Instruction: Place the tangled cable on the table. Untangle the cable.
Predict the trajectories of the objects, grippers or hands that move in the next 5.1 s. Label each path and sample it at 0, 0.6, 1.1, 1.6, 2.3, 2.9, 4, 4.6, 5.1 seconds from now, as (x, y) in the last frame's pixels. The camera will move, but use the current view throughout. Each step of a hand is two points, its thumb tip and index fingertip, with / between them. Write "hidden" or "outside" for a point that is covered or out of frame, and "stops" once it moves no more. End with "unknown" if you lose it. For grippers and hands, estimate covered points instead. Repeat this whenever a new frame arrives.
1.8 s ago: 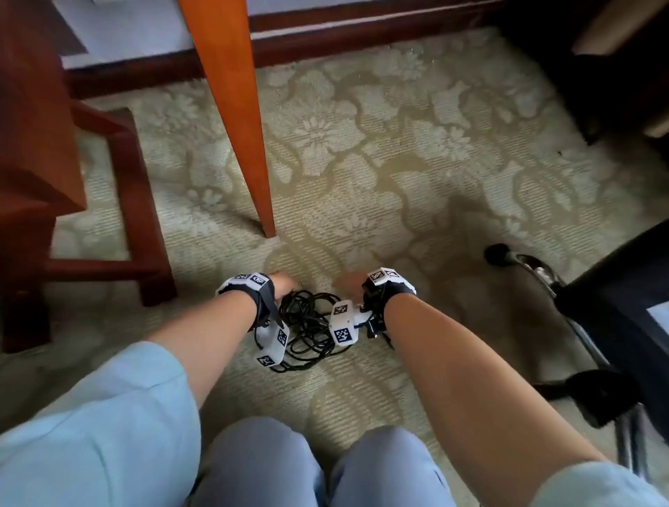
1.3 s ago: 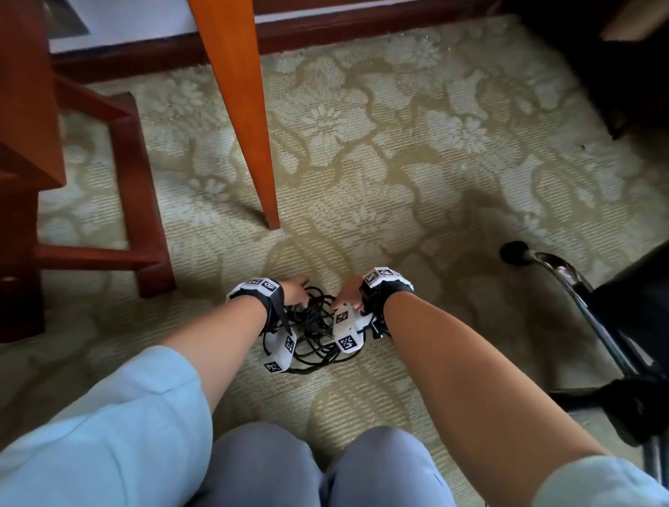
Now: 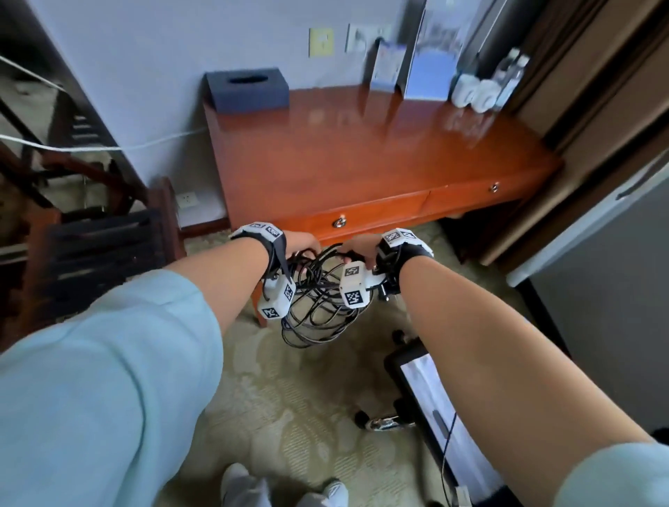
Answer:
tangled black cable: (317, 293) (385, 235) (359, 172) (366, 140) (391, 140) (451, 148) (400, 70) (395, 51) (437, 40)
left hand: (314, 258)/(313, 261) (376, 207)/(375, 204) (353, 150)/(350, 131) (349, 122)/(354, 108) (395, 88)/(393, 85) (443, 127)/(417, 111) (397, 45)/(398, 49) (391, 36)/(391, 42) (420, 31)/(421, 31)
right hand: (338, 252)/(340, 258) (404, 179)/(415, 189) (397, 136)/(399, 135) (401, 106)/(390, 114) (423, 90)/(428, 109) (497, 103)/(499, 121) (427, 51)/(429, 64) (401, 39)/(402, 44) (425, 31)/(430, 33)

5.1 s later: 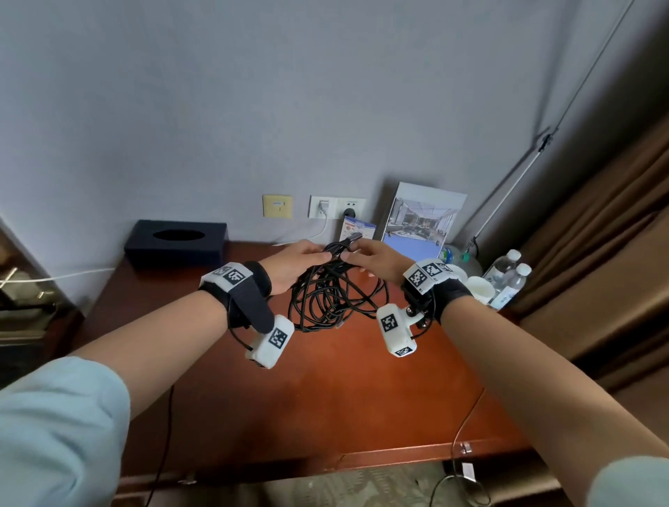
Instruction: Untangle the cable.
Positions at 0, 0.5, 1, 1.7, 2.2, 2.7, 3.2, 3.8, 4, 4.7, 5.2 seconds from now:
tangled black cable: (332, 289) (310, 273) (290, 265) (286, 271) (299, 286) (292, 288) (300, 275) (296, 279) (290, 276) (281, 287) (284, 294)
left hand: (331, 256)/(332, 257) (308, 238)/(303, 240) (285, 234)/(284, 233) (282, 243)/(289, 238) (292, 244)/(294, 247) (272, 237)/(280, 245) (280, 251)/(273, 256) (265, 232)/(274, 245) (266, 225)/(277, 241) (272, 250)/(263, 224) (266, 267)/(274, 257)
right hand: (341, 254)/(348, 259) (326, 238)/(332, 250) (304, 227)/(310, 241) (307, 235)/(318, 225) (314, 244)/(319, 244) (317, 247)/(312, 248) (332, 239)/(329, 238) (313, 243)/(319, 238) (298, 247)/(299, 227) (294, 261)/(289, 259) (293, 262)/(286, 252)

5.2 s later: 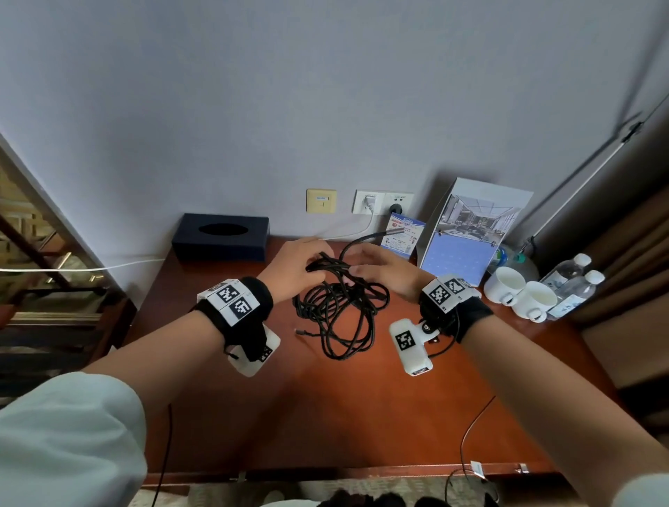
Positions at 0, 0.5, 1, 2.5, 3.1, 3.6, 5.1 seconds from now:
tangled black cable: (341, 303) (330, 316) (335, 296) (337, 276) (318, 273) (334, 274) (308, 256)
left hand: (323, 274)/(332, 264) (307, 269)/(326, 263) (309, 264)/(305, 254) (312, 273)/(314, 258) (299, 267)/(300, 261) (311, 265)/(313, 254) (283, 249)/(281, 258)
right hand: (351, 270)/(343, 258) (341, 292)/(334, 285) (370, 246)/(370, 253) (359, 256)/(357, 260) (398, 233)/(387, 239) (360, 249)/(357, 260) (436, 206)/(420, 231)

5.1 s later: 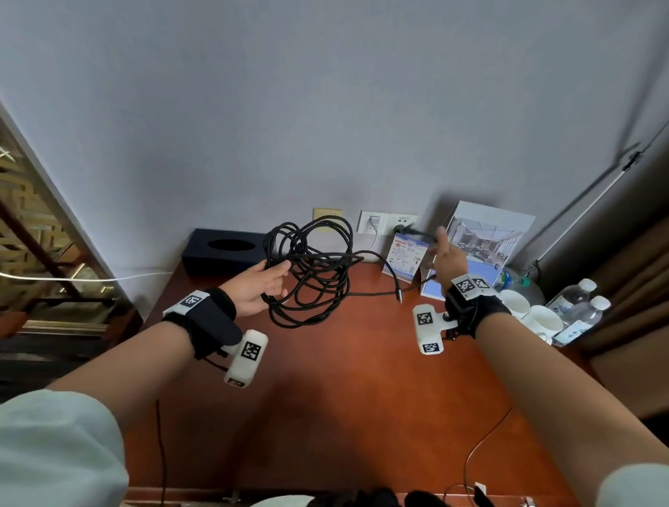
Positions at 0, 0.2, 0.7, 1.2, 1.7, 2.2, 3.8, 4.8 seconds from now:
tangled black cable: (311, 272) (309, 267) (319, 256) (328, 257) (342, 277) (345, 281) (379, 298) (355, 315)
left hand: (288, 264)/(285, 273) (286, 261)/(279, 273) (294, 257)/(284, 268) (307, 258)/(302, 266) (335, 253)/(317, 232) (362, 281)/(358, 272) (322, 265)/(310, 319) (348, 279)/(343, 294)
right hand: (437, 227)/(422, 251) (461, 249)/(441, 270) (386, 267)/(384, 270) (358, 264)/(349, 272) (367, 257)/(353, 265) (367, 265)/(355, 278) (406, 277)/(408, 286) (375, 272)/(377, 282)

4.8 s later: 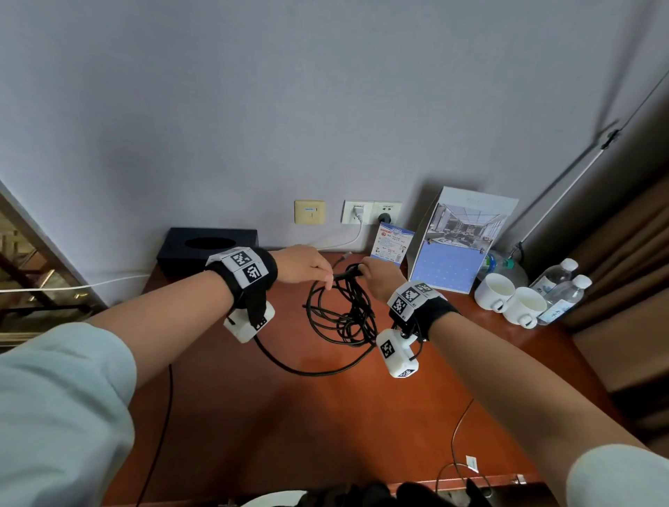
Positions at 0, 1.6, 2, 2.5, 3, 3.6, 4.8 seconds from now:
tangled black cable: (343, 312) (353, 284) (340, 296) (339, 287) (337, 278) (317, 268) (305, 276)
left hand: (334, 276)/(330, 291) (341, 269)/(338, 264) (330, 252)/(327, 258) (324, 242)/(321, 251) (323, 237)/(328, 245) (294, 234)/(300, 238) (281, 246)/(278, 242)
right hand: (362, 265)/(364, 275) (382, 239)/(374, 237) (340, 277)/(338, 278) (326, 261)/(330, 268) (349, 227)/(360, 253) (382, 219)/(381, 233) (457, 233)/(451, 242)

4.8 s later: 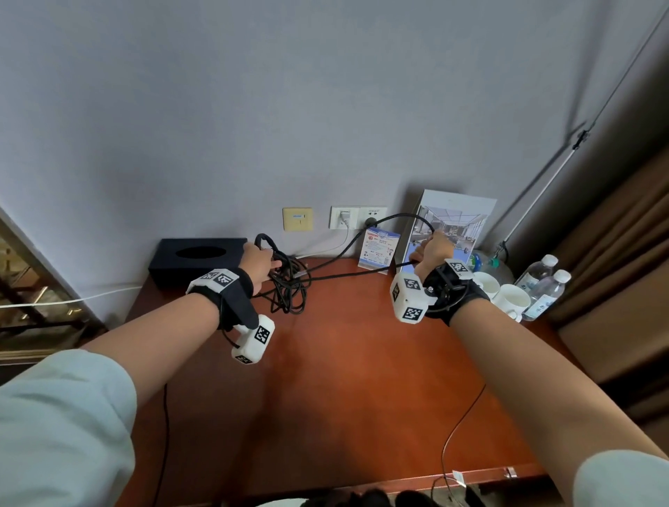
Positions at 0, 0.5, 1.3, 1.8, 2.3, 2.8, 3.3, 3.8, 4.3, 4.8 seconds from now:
tangled black cable: (291, 278) (286, 278) (313, 272) (322, 273) (323, 277) (323, 277) (325, 269) (323, 268) (329, 273) (324, 280)
left hand: (267, 250)/(264, 247) (254, 244)/(257, 244) (284, 229)/(285, 233) (317, 234)/(320, 231) (322, 257)/(317, 238) (322, 252)/(333, 254) (327, 258)/(332, 250) (335, 254)/(337, 251) (331, 245)/(335, 247) (327, 244)/(331, 250)

